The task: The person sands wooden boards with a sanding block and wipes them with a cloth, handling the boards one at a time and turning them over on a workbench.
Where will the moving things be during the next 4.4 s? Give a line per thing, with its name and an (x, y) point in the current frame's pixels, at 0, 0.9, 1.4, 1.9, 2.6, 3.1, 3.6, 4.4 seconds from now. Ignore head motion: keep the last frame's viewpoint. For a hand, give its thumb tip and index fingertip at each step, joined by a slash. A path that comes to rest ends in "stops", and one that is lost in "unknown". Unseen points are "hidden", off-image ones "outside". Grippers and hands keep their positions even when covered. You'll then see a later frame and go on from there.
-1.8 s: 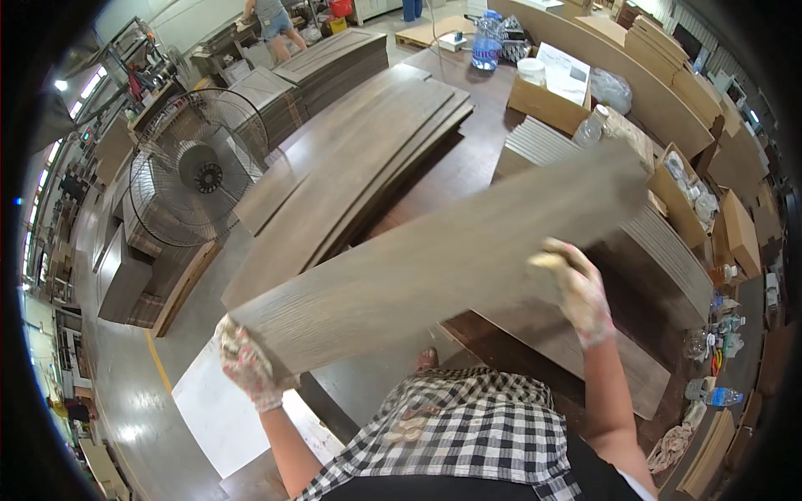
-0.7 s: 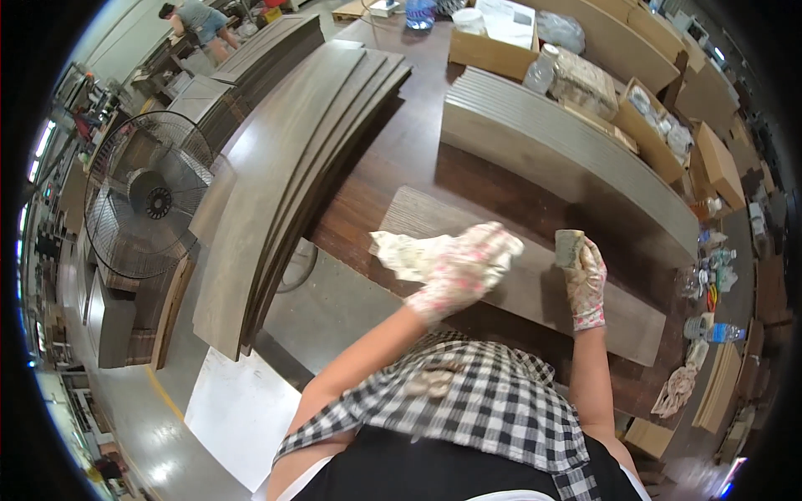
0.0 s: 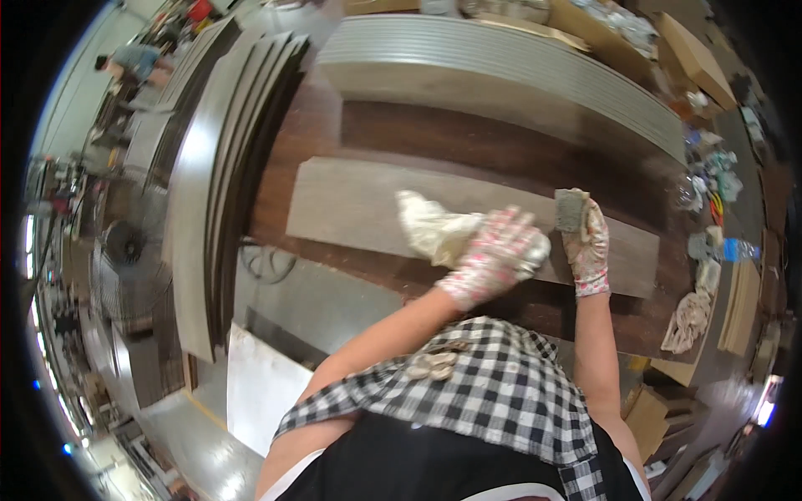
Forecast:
white wiping cloth: (457, 235) (280, 218) (278, 262) (386, 234) (360, 255) (347, 249) (469, 235) (438, 208)
sanding block: (569, 210) (665, 239) (670, 271) (612, 238) (356, 159) (525, 198) (662, 272) (611, 286)
grey-brown wooden board: (482, 218) (505, 231) (485, 246) stops
left hand: (506, 255)/(519, 220) (278, 165)/(284, 162) (247, 229)/(249, 214) (440, 252)/(447, 230) (419, 287)/(429, 254) (409, 247)/(406, 235) (521, 265)/(539, 244) (490, 221)/(495, 192)
right hand: (594, 212)/(584, 195) (679, 248)/(678, 235) (678, 279)/(677, 257) (612, 241)/(620, 223) (351, 171)/(354, 151) (516, 212)/(522, 190) (670, 275)/(676, 268) (622, 291)/(627, 271)

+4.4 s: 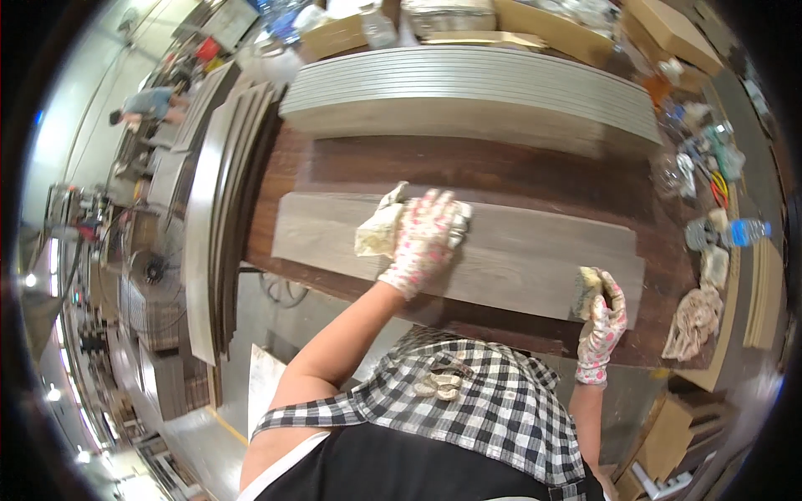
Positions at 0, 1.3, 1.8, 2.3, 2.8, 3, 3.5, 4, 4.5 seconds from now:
white wiping cloth: (399, 227) (310, 319) (283, 383) (266, 397) (227, 267) (230, 237) (225, 228) (226, 186) (297, 173)
sanding block: (586, 293) (506, 327) (261, 267) (216, 251) (353, 222) (397, 225) (394, 223) (410, 232) (415, 234)
grey-brown wooden board: (470, 257) (441, 257) (267, 235) (200, 251) (194, 199) stops
left hand: (452, 235)/(454, 206) (303, 290)/(303, 293) (252, 380)/(257, 379) (231, 386)/(229, 387) (209, 216)/(206, 215) (207, 192)/(207, 195) (210, 180)/(210, 186) (200, 141)/(199, 133) (318, 133)/(318, 129)
right hand: (599, 298)/(606, 275) (531, 316)/(518, 295) (295, 242)/(288, 225) (237, 229)/(237, 225) (378, 208)/(379, 199) (426, 213)/(419, 203) (426, 214)/(422, 202) (413, 234)/(421, 207) (193, 390)/(186, 381)

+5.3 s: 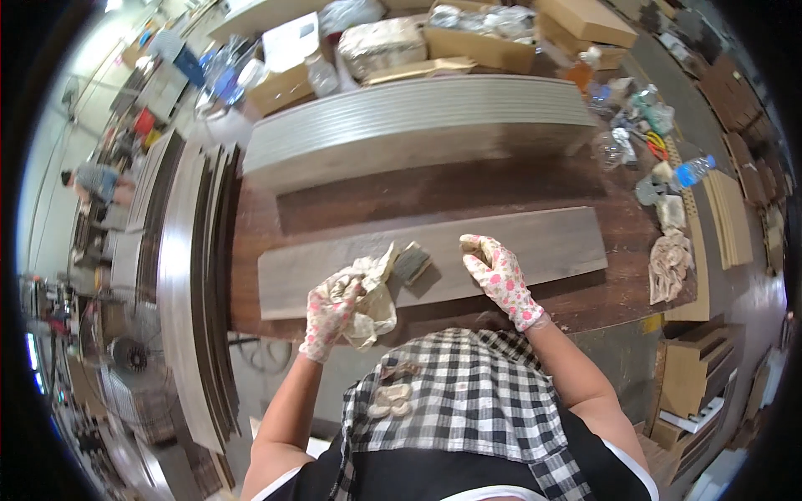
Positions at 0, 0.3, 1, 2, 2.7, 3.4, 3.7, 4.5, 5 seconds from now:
white wiping cloth: (368, 298) (349, 323) (354, 322) (298, 309) (295, 317) (288, 307) (261, 285) (269, 304) (239, 326)
sanding block: (411, 263) (410, 269) (468, 240) (493, 230) (261, 246) (439, 239) (462, 234) (609, 212) (644, 215)
left hand: (358, 287)/(359, 279) (333, 313)/(333, 305) (398, 287)/(388, 261) (280, 272)/(266, 268) (289, 287)/(281, 281) (298, 256)/(280, 241) (247, 255)/(243, 250) (259, 264)/(257, 260) (204, 304)/(219, 298)
right hand: (464, 259)/(464, 236) (433, 281)/(415, 238) (488, 240)/(489, 216) (506, 235)/(503, 213) (275, 250)/(271, 230) (456, 250)/(467, 218) (469, 247)/(490, 216) (609, 211)/(617, 209) (651, 222)/(629, 207)

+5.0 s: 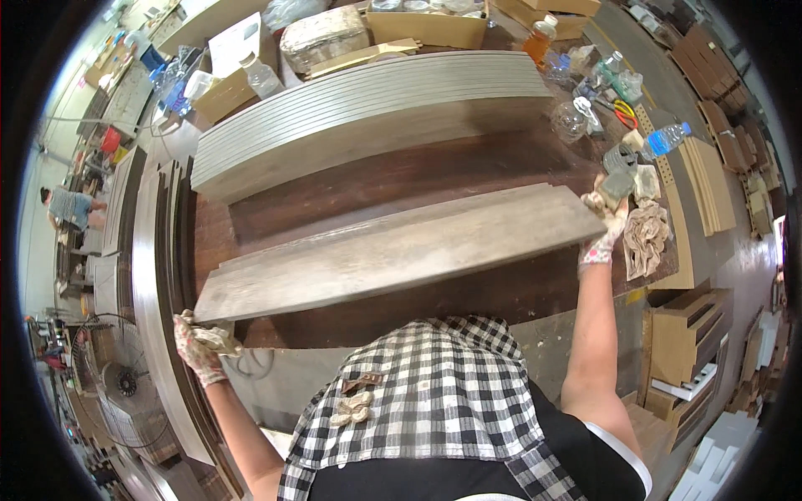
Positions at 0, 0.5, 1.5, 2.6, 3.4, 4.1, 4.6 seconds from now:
white wiping cloth: (211, 336) (218, 341) (316, 362) (394, 296) (385, 268) (271, 360) (283, 378)
sanding block: (615, 188) (564, 191) (237, 271) (590, 188) (584, 207) (464, 289) (512, 274)
left hand: (174, 318)/(188, 310) (196, 324)/(192, 315) (324, 355)/(327, 350) (398, 306)/(404, 273) (406, 261)/(408, 228) (249, 337)/(249, 334) (269, 349)/(273, 349)
right hand: (625, 194)/(599, 179) (570, 193)/(572, 177) (242, 282)/(236, 257) (589, 192)/(605, 176) (593, 210)/(600, 202) (480, 282)/(459, 265) (529, 270)/(505, 260)

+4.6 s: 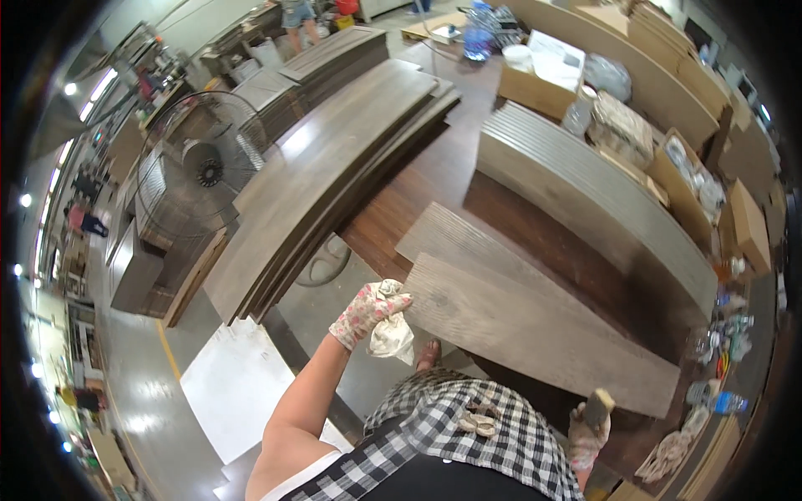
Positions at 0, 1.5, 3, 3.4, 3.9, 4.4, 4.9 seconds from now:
white wiping cloth: (390, 331) (264, 284) (326, 243) (464, 332) (414, 337) (444, 328) (573, 345)
sanding block: (598, 407) (570, 265) (675, 401) (602, 328) (454, 217) (574, 298) (672, 389)
grey-brown wooden board: (539, 336) (312, 158) stops
left hand: (408, 301)/(406, 301) (252, 267)/(245, 254) (324, 219)/(321, 205) (475, 316)/(479, 311) (419, 334)/(423, 325) (452, 328)/(457, 326) (569, 357)/(591, 335)
right hand: (610, 414)/(602, 395) (574, 269)/(581, 253) (680, 403)/(683, 394) (601, 336)/(615, 319) (448, 224)/(463, 207) (568, 305)/(585, 292) (671, 396)/(682, 395)

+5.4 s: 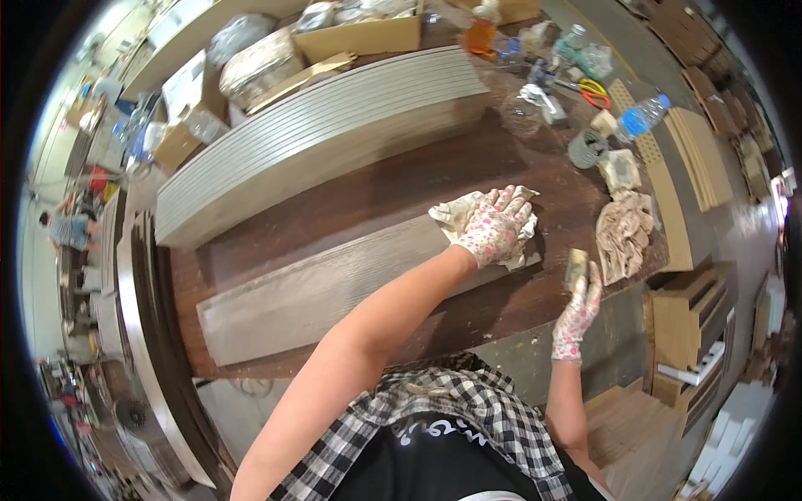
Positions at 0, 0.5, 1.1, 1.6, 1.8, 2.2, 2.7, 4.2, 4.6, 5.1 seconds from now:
white wiping cloth: (484, 223) (232, 335) (220, 373) (236, 386) (220, 381) (221, 388) (267, 489) (224, 318) (198, 343) (212, 382)
sanding block: (575, 269) (413, 266) (338, 330) (345, 306) (373, 364) (420, 327) (186, 365) (527, 182) (580, 181) (521, 213)
grey-brown wooden board: (370, 282) (355, 282) (325, 306) (330, 317) (315, 313) (304, 312) (193, 372) (143, 347) stops
grey-brown wooden board: hidden hidden (199, 354) (199, 354) (199, 354) (199, 354) (199, 354) (353, 277) (346, 267) (354, 298)
left hand: (516, 239)/(521, 206) (248, 317)/(227, 295) (226, 341)/(206, 334) (221, 367)/(227, 369) (205, 366)/(208, 362) (214, 387)/(210, 378) (247, 495)/(243, 489) (206, 300)/(206, 295) (171, 334)/(168, 328) (188, 372)/(182, 364)
right hand: (583, 277)/(590, 262) (422, 275)/(424, 249) (343, 324)/(336, 313) (354, 316)/(345, 292) (381, 367)/(365, 349) (415, 344)/(414, 298) (185, 363)/(182, 352) (524, 182)/(534, 174) (591, 188)/(565, 174) (527, 218)/(533, 196)

